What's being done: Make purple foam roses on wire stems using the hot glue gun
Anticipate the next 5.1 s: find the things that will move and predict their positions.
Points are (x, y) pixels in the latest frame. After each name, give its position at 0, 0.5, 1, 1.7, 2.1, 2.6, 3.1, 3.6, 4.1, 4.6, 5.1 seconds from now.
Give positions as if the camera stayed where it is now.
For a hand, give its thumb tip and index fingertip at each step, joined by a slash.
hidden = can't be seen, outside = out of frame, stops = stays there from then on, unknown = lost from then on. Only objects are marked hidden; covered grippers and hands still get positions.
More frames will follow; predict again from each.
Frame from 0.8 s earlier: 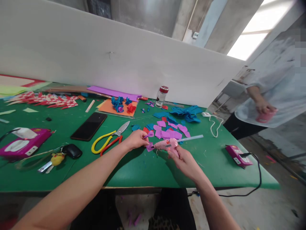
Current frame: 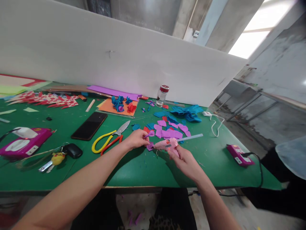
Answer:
pink hot glue gun: (170, 144) (170, 144) (171, 144) (172, 145) (172, 145) (170, 146) (172, 146) (169, 146) (172, 145) (176, 144) (183, 141)
purple foam rose on wire stem: (151, 134) (151, 134) (151, 134) (151, 134) (152, 135) (152, 135) (152, 135) (152, 135) (152, 135) (151, 135) (145, 126)
left hand: (149, 144)/(148, 144) (149, 145)/(148, 144) (149, 145)/(148, 144) (149, 145)/(149, 144) (150, 145)/(149, 144) (149, 145)/(148, 145) (150, 145)/(149, 144) (149, 145)/(148, 144) (150, 145)/(149, 145) (150, 145)/(148, 144) (151, 138)/(146, 137)
right hand: (169, 151)/(167, 150) (170, 150)/(167, 149) (171, 150)/(169, 150) (171, 150)/(172, 154) (170, 151)/(169, 152) (169, 152)/(169, 155) (171, 152)/(172, 158) (168, 152)/(169, 157) (171, 151)/(171, 155) (176, 146)/(174, 148) (184, 144)/(183, 148)

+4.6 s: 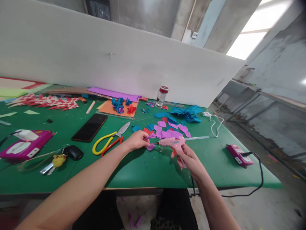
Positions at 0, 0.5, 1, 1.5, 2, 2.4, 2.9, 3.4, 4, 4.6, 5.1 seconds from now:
pink hot glue gun: (176, 144) (183, 142) (188, 148) stops
purple foam rose on wire stem: (152, 136) (145, 127) (139, 121) (135, 118) (137, 120) (139, 113) (143, 114) (145, 114) (147, 115) stops
purple foam petal: (151, 147) (150, 142) (148, 136) (145, 132) (145, 135) (153, 115) (152, 116) (153, 115) (152, 114) (150, 114) (149, 114)
left hand: (150, 146)/(148, 145) (151, 139)/(147, 138) (148, 133)/(142, 132) (145, 129)/(139, 129) (145, 131)/(141, 131) (141, 120)/(140, 120) (142, 119)/(142, 120) (145, 121)/(143, 122) (148, 123)/(144, 122) stops
right hand: (176, 147)/(174, 149) (184, 144)/(183, 149) (188, 148)/(190, 153) (155, 154)/(155, 143) (149, 130)/(147, 132) (156, 119)/(155, 125) (155, 118)/(154, 126) (156, 118)/(153, 125) (155, 118)/(149, 121) (154, 118)/(148, 120) (153, 118)/(147, 120)

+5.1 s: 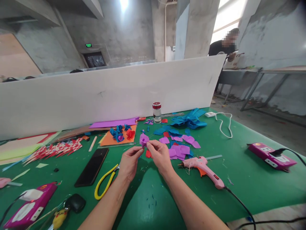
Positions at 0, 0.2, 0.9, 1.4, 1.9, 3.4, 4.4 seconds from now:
purple foam rose on wire stem: (143, 141) (144, 141) (144, 141) (141, 140) (139, 143) stops
purple foam petal: (144, 139) (144, 139) (144, 140) (140, 139) (140, 141) (139, 145) (138, 144)
left hand: (145, 151)/(143, 148) (145, 151)/(143, 148) (145, 151)/(143, 149) (143, 149)/(141, 147) (141, 150)/(140, 149) (138, 148)/(140, 144) (138, 149)/(140, 145)
right hand: (148, 143)/(143, 146) (148, 143)/(143, 146) (147, 143)/(143, 146) (150, 140)/(150, 145) (138, 149)/(141, 143) (137, 151)/(139, 150) (137, 152)/(139, 151)

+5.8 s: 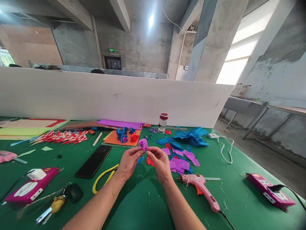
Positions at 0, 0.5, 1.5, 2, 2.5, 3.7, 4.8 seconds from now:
left hand: (144, 151)/(145, 148) (146, 152)/(146, 148) (147, 152)/(147, 150) (146, 151)/(145, 149) (145, 151)/(145, 149) (147, 153)/(148, 151) (139, 147)/(140, 144)

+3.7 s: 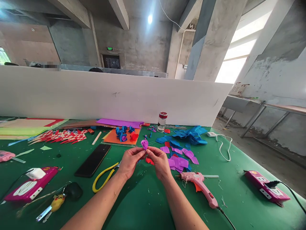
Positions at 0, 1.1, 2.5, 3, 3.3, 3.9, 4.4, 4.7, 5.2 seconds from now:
purple foam rose on wire stem: (145, 145) (145, 145) (138, 155) (136, 159) (136, 158) (140, 153) (139, 157) stops
left hand: (146, 152)/(147, 150) (138, 145)/(139, 143) (137, 147)/(138, 151) (137, 155)/(137, 158) (137, 152)/(138, 158) (137, 150)/(137, 155) (134, 146)/(138, 156) (138, 151)/(137, 155) (136, 147)/(139, 152)
right hand: (147, 151)/(146, 148) (148, 150)/(147, 152) (143, 158)/(142, 159) (142, 161)/(140, 161) (143, 160)/(141, 161) (146, 156)/(145, 156) (145, 159)/(144, 159) stops

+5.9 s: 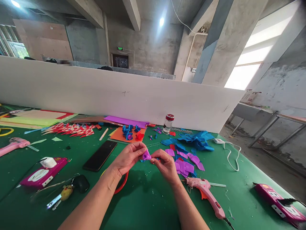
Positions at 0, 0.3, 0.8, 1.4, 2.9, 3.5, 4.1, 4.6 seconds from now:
purple foam rose on wire stem: (146, 156) (145, 159) (145, 159) (145, 159) (154, 153) (156, 148) (156, 146) (152, 142)
left hand: (147, 148)/(146, 151) (146, 149)/(145, 157) (147, 152)/(144, 154) (147, 152)/(146, 150) (157, 155)/(156, 158) (158, 156)/(157, 158) (158, 155)/(157, 157) (157, 154)/(154, 155)
right hand: (151, 159)/(150, 160) (150, 161)/(149, 162) (150, 161)/(149, 161) (150, 161)/(149, 161) (153, 155)/(152, 154) (154, 153)/(153, 154) (155, 153)/(155, 151) (159, 149)/(157, 152)

